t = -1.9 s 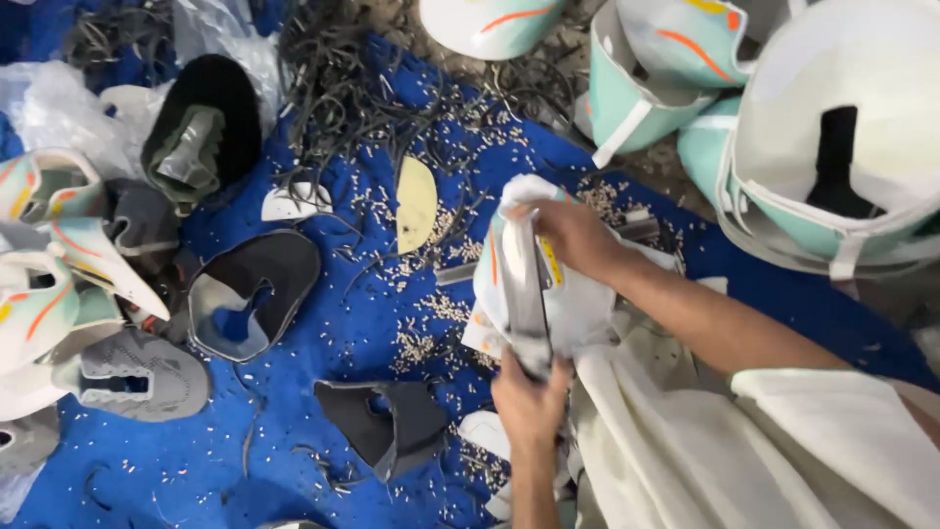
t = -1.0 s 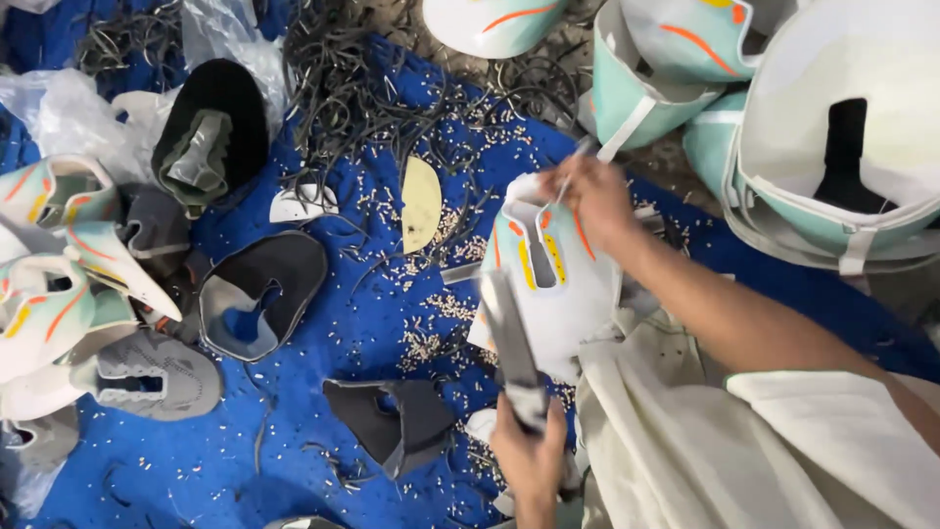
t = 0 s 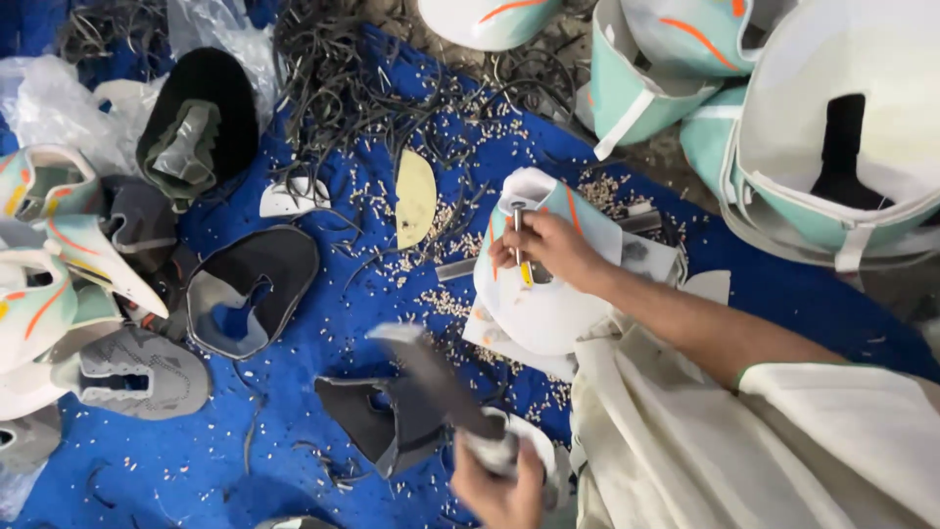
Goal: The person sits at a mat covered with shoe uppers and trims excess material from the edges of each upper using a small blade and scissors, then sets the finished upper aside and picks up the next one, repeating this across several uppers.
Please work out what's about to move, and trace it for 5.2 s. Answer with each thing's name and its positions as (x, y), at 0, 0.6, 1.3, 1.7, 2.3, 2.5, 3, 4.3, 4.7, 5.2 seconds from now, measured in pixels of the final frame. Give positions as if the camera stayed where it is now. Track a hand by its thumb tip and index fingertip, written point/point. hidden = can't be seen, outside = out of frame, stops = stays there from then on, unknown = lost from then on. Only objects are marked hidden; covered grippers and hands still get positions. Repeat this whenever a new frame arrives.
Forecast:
flat metal striking bar with wrapped handle: (445, 397) (480, 366) (457, 507) (489, 395) (471, 372) (472, 504) (450, 375) (561, 441) stops
thin metal hole punch: (519, 232) (523, 223) (512, 214) (514, 215) (523, 187) (512, 209) (506, 189) (700, 90) (590, 349) hidden
white and mint shoe upper with orange stripes: (546, 273) (546, 273) (546, 273) (546, 273) (546, 273) (546, 273) (546, 273) (478, 186) hidden hidden
white and mint shoe upper with orange stripes: (637, 84) (637, 84) (637, 84) (637, 84) (637, 84) (637, 84) (637, 84) (674, 60) (533, 296) (517, 234)
left hand: (523, 441)/(492, 425) (542, 416)/(515, 406) (495, 467)/(469, 443) (548, 406)/(513, 392) (539, 413)/(509, 404) (518, 463)/(467, 448) (526, 413)/(494, 401) (437, 229)/(415, 224) (475, 332)/(475, 327) (440, 255)/(431, 236)
right hand: (508, 243)/(506, 250) (514, 229)/(513, 237) (503, 217)/(498, 223) (505, 210)/(504, 218) (512, 182)/(510, 192) (499, 209)/(496, 211) (496, 187)/(495, 197) (661, 108)/(677, 82) (586, 361)/(572, 346) (564, 217)/(543, 183)

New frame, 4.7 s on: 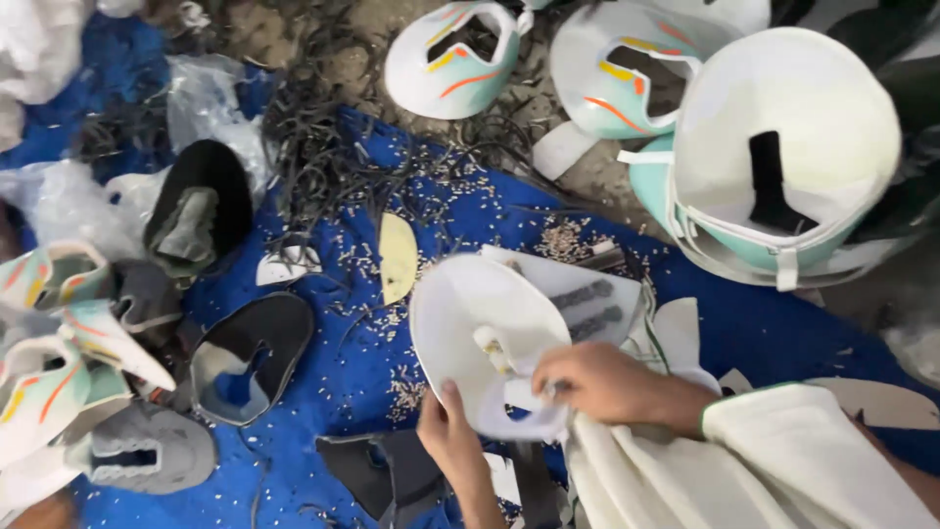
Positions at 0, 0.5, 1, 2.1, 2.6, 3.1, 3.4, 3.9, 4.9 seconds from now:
flat metal striking bar with wrapped handle: (535, 485) (535, 485) (535, 485) hidden (513, 392) (510, 388) (507, 386) (483, 466) outside
thin metal hole punch: (555, 389) hidden hidden (511, 304) (516, 330) (515, 282) (517, 299) (508, 300) (501, 252)
white and mint shoe upper with orange stripes: (489, 345) (450, 296) (514, 325) (503, 315) stops
left hand: (449, 383)/(450, 378) (401, 316)/(392, 299) (505, 402)/(509, 356) unknown
right hand: (552, 401)/(539, 388) (511, 270)/(490, 242) (593, 348)/(547, 307) (517, 312)/(509, 311) (521, 331)/(502, 321) (509, 292)/(503, 293) (520, 304)/(506, 294) (506, 300)/(493, 291) (493, 251)/(487, 251)

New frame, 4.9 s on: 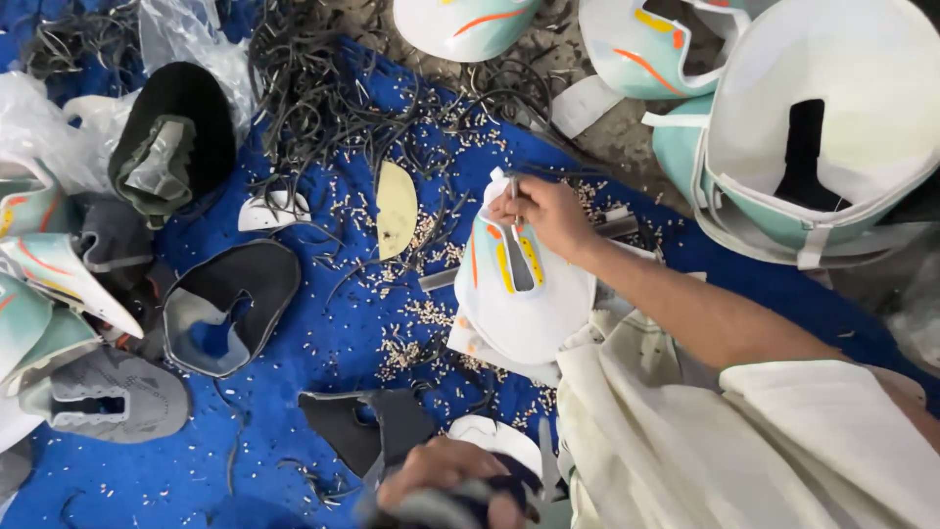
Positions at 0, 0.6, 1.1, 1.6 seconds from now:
flat metal striking bar with wrapped handle: (448, 504) (449, 373) (500, 334) hidden
thin metal hole punch: (515, 206) (529, 185) (549, 189) (498, 250)
left hand: (501, 448)/(451, 424) (538, 413)/(504, 398) (550, 374)/(520, 372) unknown
right hand: (507, 204)/(500, 203) (522, 176)/(519, 186) (539, 187)/(533, 190) (497, 265)/(497, 268)

